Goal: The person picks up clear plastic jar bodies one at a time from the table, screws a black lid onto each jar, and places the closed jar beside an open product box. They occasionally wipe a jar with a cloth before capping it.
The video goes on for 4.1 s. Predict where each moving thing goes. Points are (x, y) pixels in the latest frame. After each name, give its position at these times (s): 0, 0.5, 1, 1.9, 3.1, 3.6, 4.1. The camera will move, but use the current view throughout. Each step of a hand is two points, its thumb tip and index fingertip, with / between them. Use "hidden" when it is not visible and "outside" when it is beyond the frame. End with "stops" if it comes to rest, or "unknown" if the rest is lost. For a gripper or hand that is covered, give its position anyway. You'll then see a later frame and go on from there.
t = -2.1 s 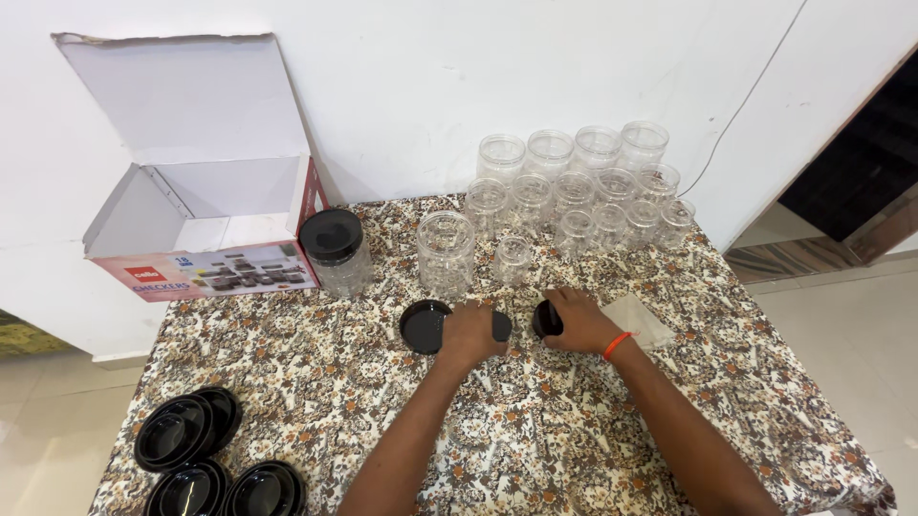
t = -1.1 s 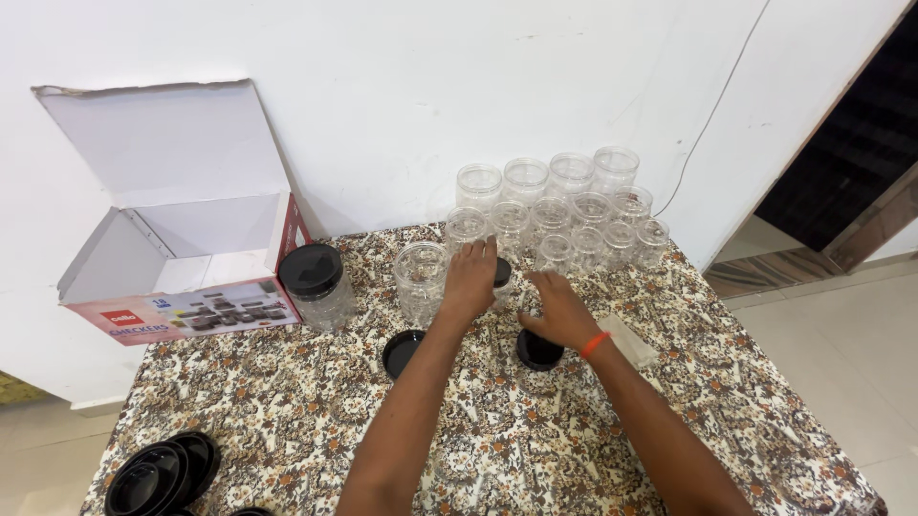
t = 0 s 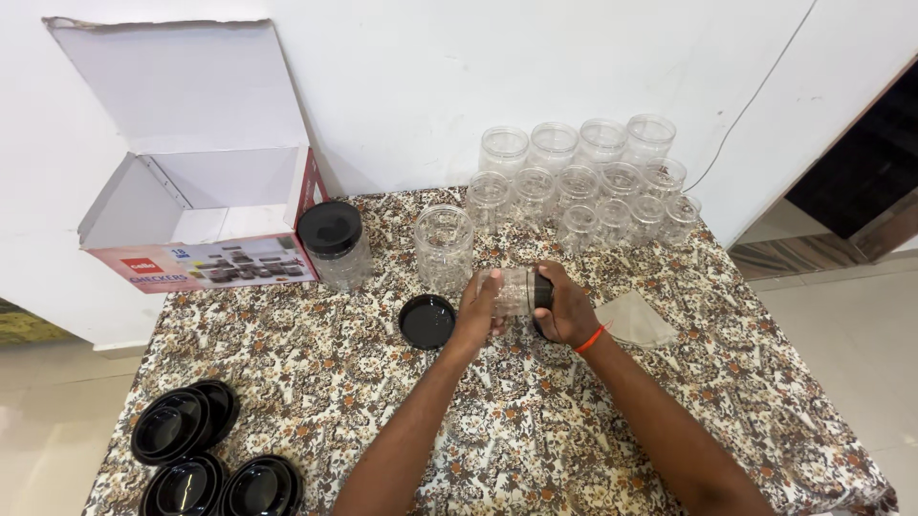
small clear plastic jar: (511, 292) (499, 289) (495, 278) (505, 280) (499, 280) (512, 252) (486, 183)
small black lid: (542, 291) (533, 295) (526, 280) (540, 283) (534, 280) (542, 244) (489, 156)
left hand: (495, 272)/(502, 280) (500, 286)/(490, 270) (474, 264)/(465, 259) (503, 281)/(494, 256) (511, 296)/(494, 256) (499, 302)/(480, 249) (446, 275)/(437, 241)
right hand: (538, 308)/(544, 267) (541, 266)/(521, 295) (521, 299)/(526, 263) (554, 268)/(541, 284) (531, 273)/(521, 279) (533, 252)/(538, 238) (480, 172)/(492, 142)

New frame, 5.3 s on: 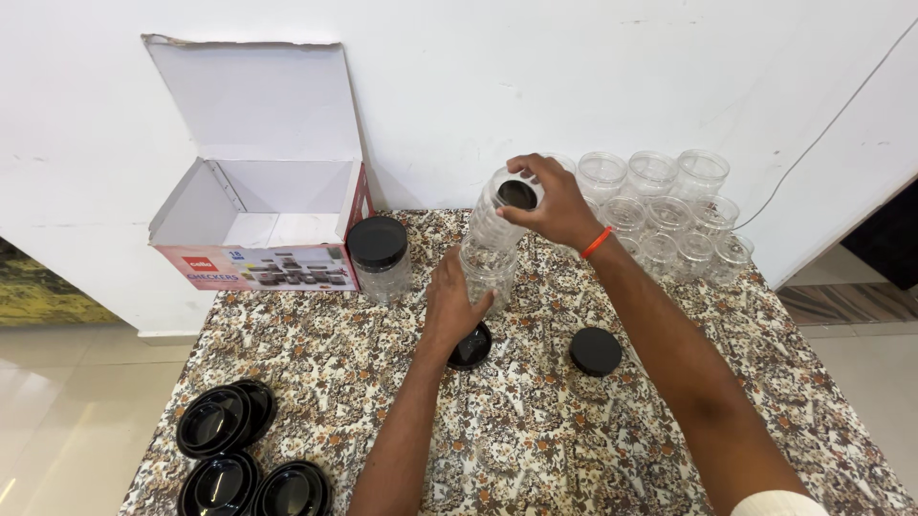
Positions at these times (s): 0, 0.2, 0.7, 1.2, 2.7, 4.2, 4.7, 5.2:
small clear plastic jar: (503, 212) (501, 229) (510, 266) (523, 278) (518, 285) hidden hidden hidden
small black lid: (516, 195) (515, 211) (530, 256) (542, 275) hidden hidden hidden hidden
medium clear plastic jar: (501, 214) (498, 229) (506, 269) (517, 279) (512, 286) (482, 272) (482, 278) hidden
medium black lid: (595, 351) (595, 351) (593, 354) (566, 273) (549, 283) (483, 253) stops
large black lid: (468, 344) (468, 344) (468, 344) (468, 344) (468, 344) (468, 344) (454, 344) (448, 297)
left hand: (493, 295)/(455, 246) (503, 292)/(455, 242) (507, 307)/(477, 244) (508, 315)/(495, 251) (499, 317)/(501, 259) (487, 306)/(452, 252) (422, 296)/(426, 255) (400, 276)/(410, 253)
right hand: (500, 213)/(512, 169) (493, 229)/(502, 182) (571, 365)/(575, 303) (559, 313)/(560, 241) (554, 323)/(556, 241) (485, 264)/(492, 228) (474, 366)/(430, 330) (453, 332)/(450, 273)

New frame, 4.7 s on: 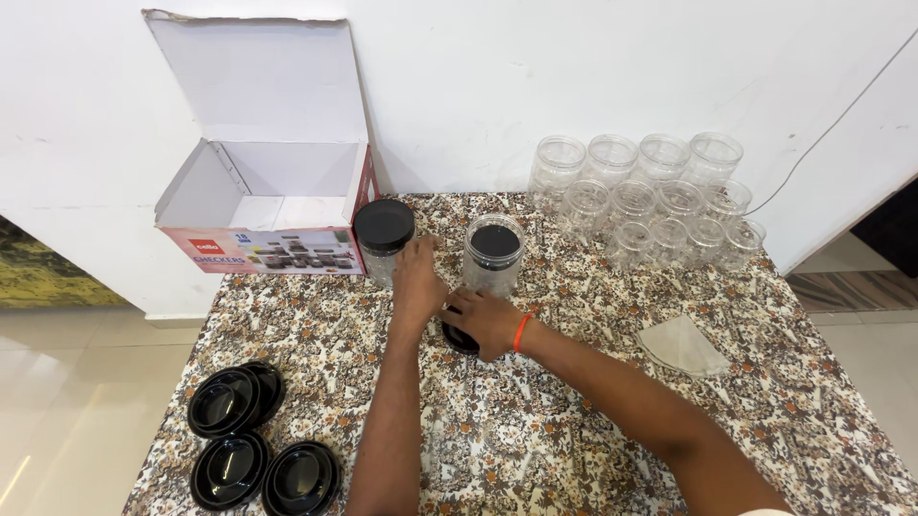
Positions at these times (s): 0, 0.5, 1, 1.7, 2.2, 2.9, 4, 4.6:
large clear plastic jar: (492, 261) (492, 261) (492, 261) (491, 272) (519, 277) (515, 277) (525, 287) (523, 289)
large black lid: (465, 330) (464, 281) (490, 234) (495, 249) (556, 285) (554, 282) (566, 290) (563, 293)
left hand: (431, 282)/(435, 240) (409, 261)/(420, 238) (457, 268)/(448, 240) (520, 294)/(469, 249) (515, 309)/(528, 253) (508, 314)/(518, 249) (517, 332)/(532, 260) (512, 334)/(530, 261)
right hand: (483, 352)/(439, 315) (462, 318)/(460, 259) (489, 266)/(502, 224) (488, 280)/(483, 228) (567, 273)/(567, 277) (550, 328)/(576, 251) (552, 333)/(565, 261) (550, 330)/(560, 263)

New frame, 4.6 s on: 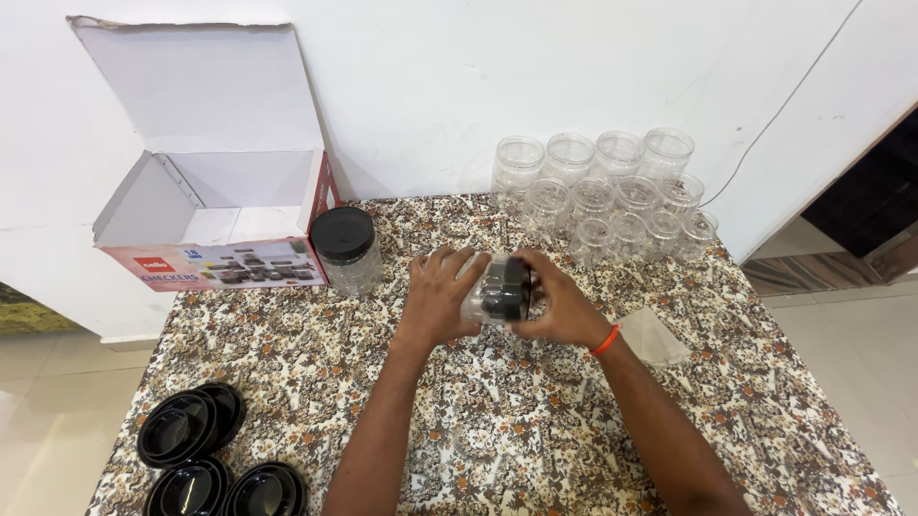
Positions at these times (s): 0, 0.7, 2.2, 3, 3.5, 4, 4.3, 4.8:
large clear plastic jar: (476, 287) (487, 292) (448, 245) (345, 206) (358, 210) stops
large black lid: (515, 288) (522, 291) (468, 213) (334, 184) (344, 185) stops
large clear plastic jar: (516, 166) (516, 166) (516, 166) (516, 166) (513, 158) (453, 221) (446, 245) (446, 245)
medium clear plastic jar: (546, 206) (546, 206) (546, 206) (546, 206) (546, 206) (546, 206) (526, 205) (505, 246)
left hand: (474, 331)/(486, 256) (486, 335)/(495, 260) (425, 316)/(394, 284) (442, 327)/(409, 280) (444, 327)/(410, 283) (452, 328)/(425, 265) (457, 330)/(440, 253) (456, 330)/(429, 260)
right hand: (509, 325)/(515, 257) (511, 286)/(522, 256) (450, 234)/(481, 187) (329, 185)/(345, 172) (474, 167)/(491, 137) (471, 215)/(464, 212) (493, 205)/(495, 195) (515, 248)/(510, 247)

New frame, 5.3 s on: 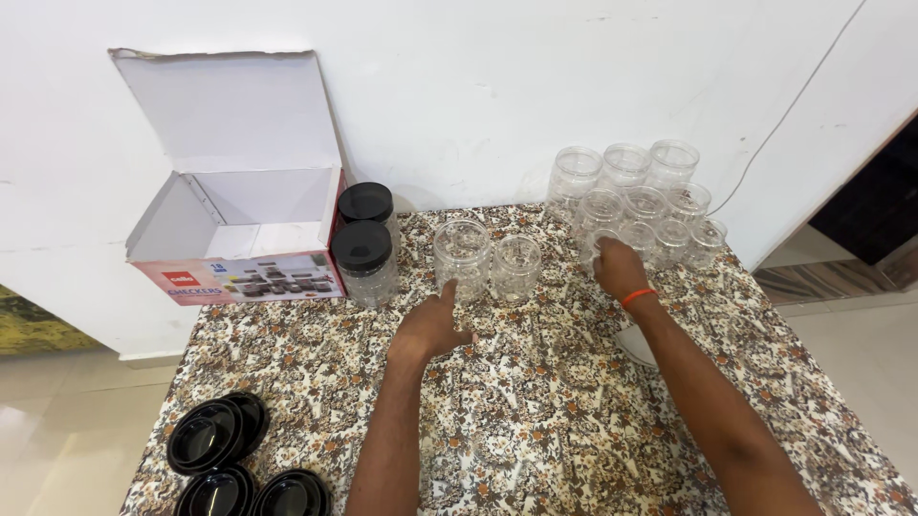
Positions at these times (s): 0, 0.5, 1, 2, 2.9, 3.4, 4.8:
small clear plastic jar: (601, 252) (560, 276) stops
nested black lids: (205, 437) (205, 437) (198, 437) (532, 346) stops
small black lid: (198, 441) (198, 441) (318, 407) (532, 347) (522, 343) (648, 171) hidden
left hand: (474, 343)/(448, 279) (458, 343)/(429, 296) (253, 428)/(180, 402) (517, 363)/(512, 300) (489, 306)/(470, 269) (478, 266)/(474, 251) (517, 298)/(508, 272)
right hand: (595, 257)/(595, 240) (561, 276)/(560, 254) (586, 259)/(584, 258) (562, 307)/(555, 298) (532, 353)/(528, 351) (651, 230)/(581, 226) (534, 285)/(554, 260)

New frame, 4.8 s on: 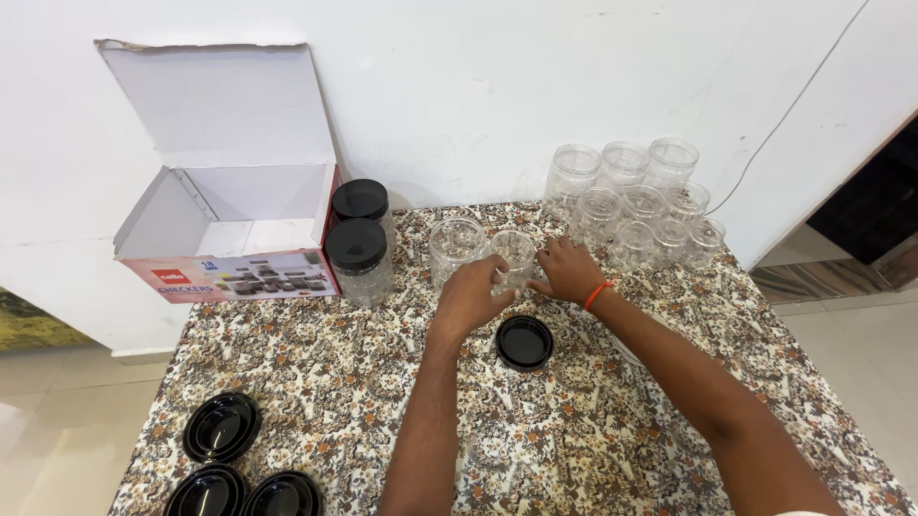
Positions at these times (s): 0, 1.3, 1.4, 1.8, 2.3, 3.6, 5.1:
small clear plastic jar: (556, 272) (543, 284) (541, 285) (527, 255) (515, 256) stops
small black lid: hidden (580, 292) (585, 289) (567, 266) (551, 257) (555, 258) (560, 262)
left hand: (513, 298)/(504, 272) (532, 264)/(533, 281) (532, 263)/(530, 275) (535, 272)/(505, 245) (517, 268)/(495, 233) (525, 279)/(505, 236) (529, 286)/(514, 240)
right hand: (529, 285)/(550, 260) (565, 280)/(571, 279) (569, 277)/(575, 272) (577, 244)/(555, 249) (546, 282)/(547, 234) (554, 286)/(559, 237) (559, 286)/(561, 240)

